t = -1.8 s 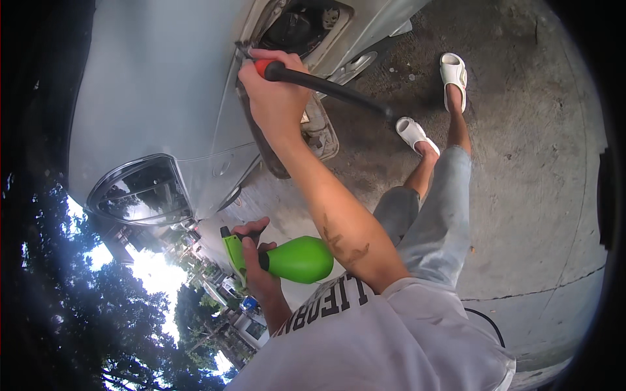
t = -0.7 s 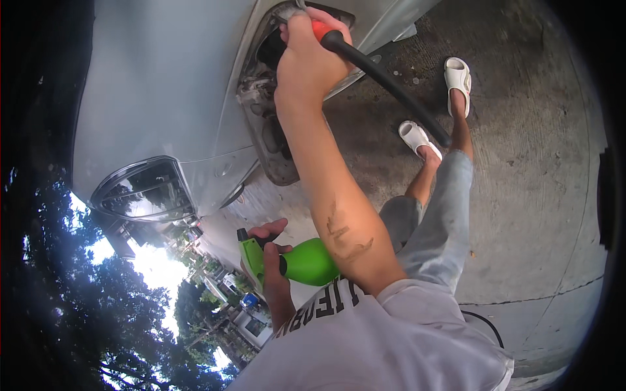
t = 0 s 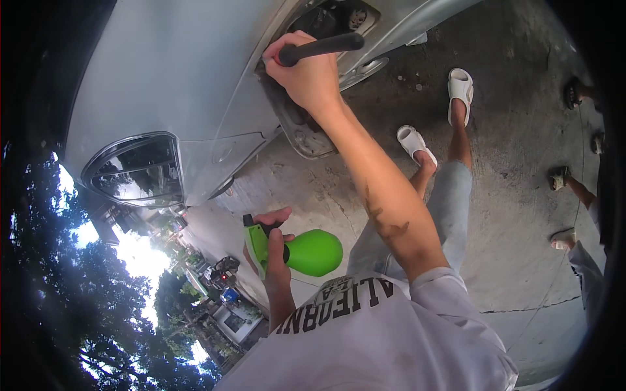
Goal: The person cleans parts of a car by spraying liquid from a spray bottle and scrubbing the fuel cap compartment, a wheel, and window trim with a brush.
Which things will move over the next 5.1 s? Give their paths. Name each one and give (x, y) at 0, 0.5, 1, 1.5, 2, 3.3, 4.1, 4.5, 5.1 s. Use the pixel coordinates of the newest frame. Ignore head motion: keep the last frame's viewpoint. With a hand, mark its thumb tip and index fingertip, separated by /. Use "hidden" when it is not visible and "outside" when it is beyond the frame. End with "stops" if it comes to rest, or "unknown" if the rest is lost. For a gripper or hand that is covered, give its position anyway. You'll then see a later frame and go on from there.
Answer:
green spray bottle: (298, 252) (302, 251) (304, 246) (303, 241) (312, 239) (334, 242) (327, 244) (327, 242) (332, 239)
black brush with red collar: (311, 50) (326, 87) (387, 53) (368, 57) (388, 63) (407, 54) (377, 54) (374, 82) (366, 83)
left hand: (272, 231)/(268, 219) (283, 228)/(277, 219) (286, 224)/(280, 216) (287, 216)/(281, 208) (302, 219)/(295, 209) (330, 224)/(326, 215) (323, 224)/(319, 217) (324, 220)/(319, 212) (329, 213)/(322, 205)
right hand: (270, 57)/(272, 50) (287, 87)/(283, 72) (303, 39)/(309, 27) (300, 30)/(313, 26) (345, 9)/(347, 5) (367, 43)/(368, 37) (340, 48)/(339, 49) (344, 67)/(342, 65) (341, 73)/(342, 75)

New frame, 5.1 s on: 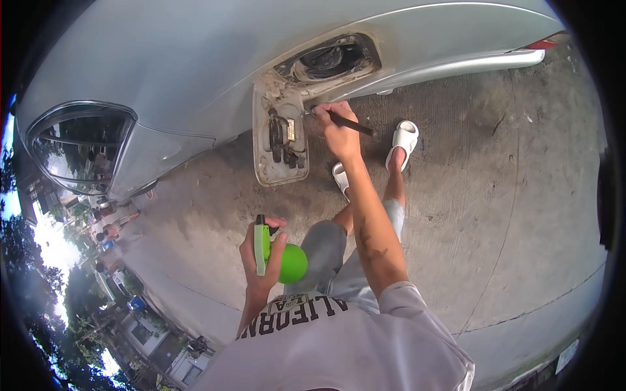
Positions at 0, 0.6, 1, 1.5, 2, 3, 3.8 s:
green spray bottle: (284, 258) (292, 256) (290, 245) (279, 232) (278, 231) (282, 243) (294, 271)
black brush with red collar: (339, 120) (353, 154) (353, 137) (329, 161) (343, 133) (390, 119) (387, 111)
left hand: (283, 233)/(277, 224) (292, 231)/(287, 223) (285, 218)/(279, 207) (263, 194)/(252, 193) (264, 192)/(252, 190) (273, 212)/(267, 208) (293, 244)/(289, 240)
right hand: (321, 105)/(319, 106) (328, 137)/(320, 147) (314, 142)/(316, 137) (309, 168)/(308, 161) (302, 143)/(302, 139) (369, 88)/(370, 85) (364, 86)/(362, 82)

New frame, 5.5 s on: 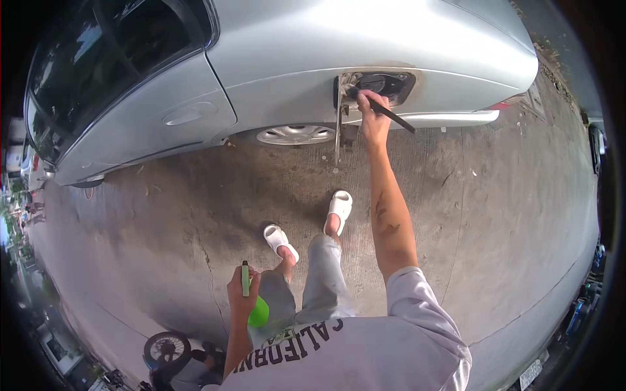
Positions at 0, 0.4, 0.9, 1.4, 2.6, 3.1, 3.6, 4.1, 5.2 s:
green spray bottle: (254, 302) (272, 275) (285, 205) (284, 170) (265, 189) (259, 187) (261, 187) (255, 187) (271, 185)
black brush with red collar: (379, 109) (396, 150) (342, 229) (320, 171) (309, 145) (316, 151) (298, 145) (270, 153) (289, 146)
left hand: (263, 275)/(256, 271) (278, 248)/(270, 241) (291, 178)/(287, 177) (295, 150)/(292, 152) (274, 174)/(273, 173) (268, 171)/(266, 170) (271, 173)/(268, 170) (264, 172)/(260, 169) (277, 168)/(270, 158)
right hand: (364, 96)/(365, 92) (382, 141)/(381, 136) (337, 217)/(332, 219) (314, 163)/(315, 160) (299, 134)/(296, 129) (308, 141)/(306, 137) (295, 134)/(294, 131) (266, 141)/(262, 140) (282, 133)/(280, 128)

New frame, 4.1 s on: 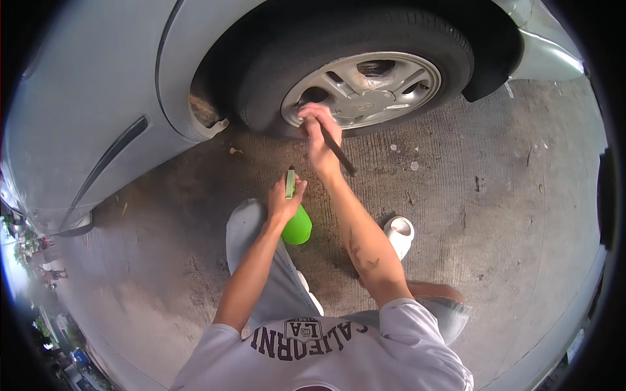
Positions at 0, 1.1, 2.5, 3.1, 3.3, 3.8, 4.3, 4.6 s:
green spray bottle: (295, 214) (321, 204) (600, 161) (594, 199) (572, 260) (543, 316) (532, 335) (528, 345)
black brush with red collar: (326, 138) (369, 115) (538, 271) hidden (572, 79) (568, 69) hidden hidden
left hand: (307, 182)/(298, 179) (329, 173)/(313, 157) unknown
right hand: (313, 111)/(304, 110) (349, 87)/(341, 80) (552, 247)/(531, 237) unknown

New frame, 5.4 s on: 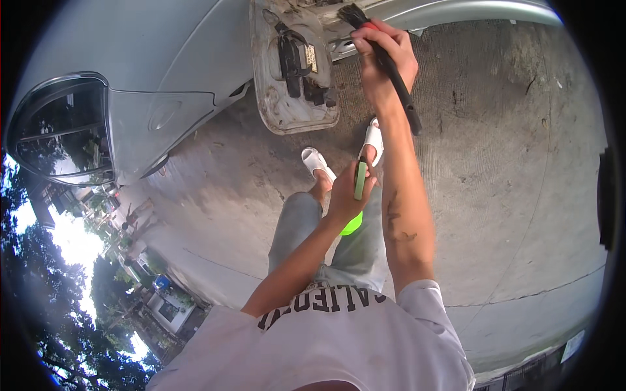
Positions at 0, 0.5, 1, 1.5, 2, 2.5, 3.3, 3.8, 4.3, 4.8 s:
green spray bottle: (353, 207) (349, 211) (352, 208) (349, 207) (333, 210) (251, 169) (164, 155) (155, 163) (149, 168) (141, 187)
black brush with red collar: (385, 62) (378, 44) (376, 42) (352, 35) (402, 15) (483, 110) (247, 223) (191, 153) (129, 90) (136, 144)
left hand: (369, 181)/(364, 170) (370, 180)/(362, 171) (373, 179)/(364, 169) (367, 178)/(362, 165) (348, 172)/(336, 161) (234, 135)/(232, 132) (141, 123)/(148, 124) (137, 128)/(144, 126) (133, 138)/(141, 131) (137, 169)/(138, 164)
right hand: (340, 42)/(341, 33) (340, 28)/(344, 19) (334, 27)/(333, 17) (300, 11)/(298, 2) (350, 3)/outside (465, 81)/(461, 71) (238, 214)/(237, 207) (176, 140)/(180, 126) (126, 80)/(121, 69) (130, 126)/(123, 128)

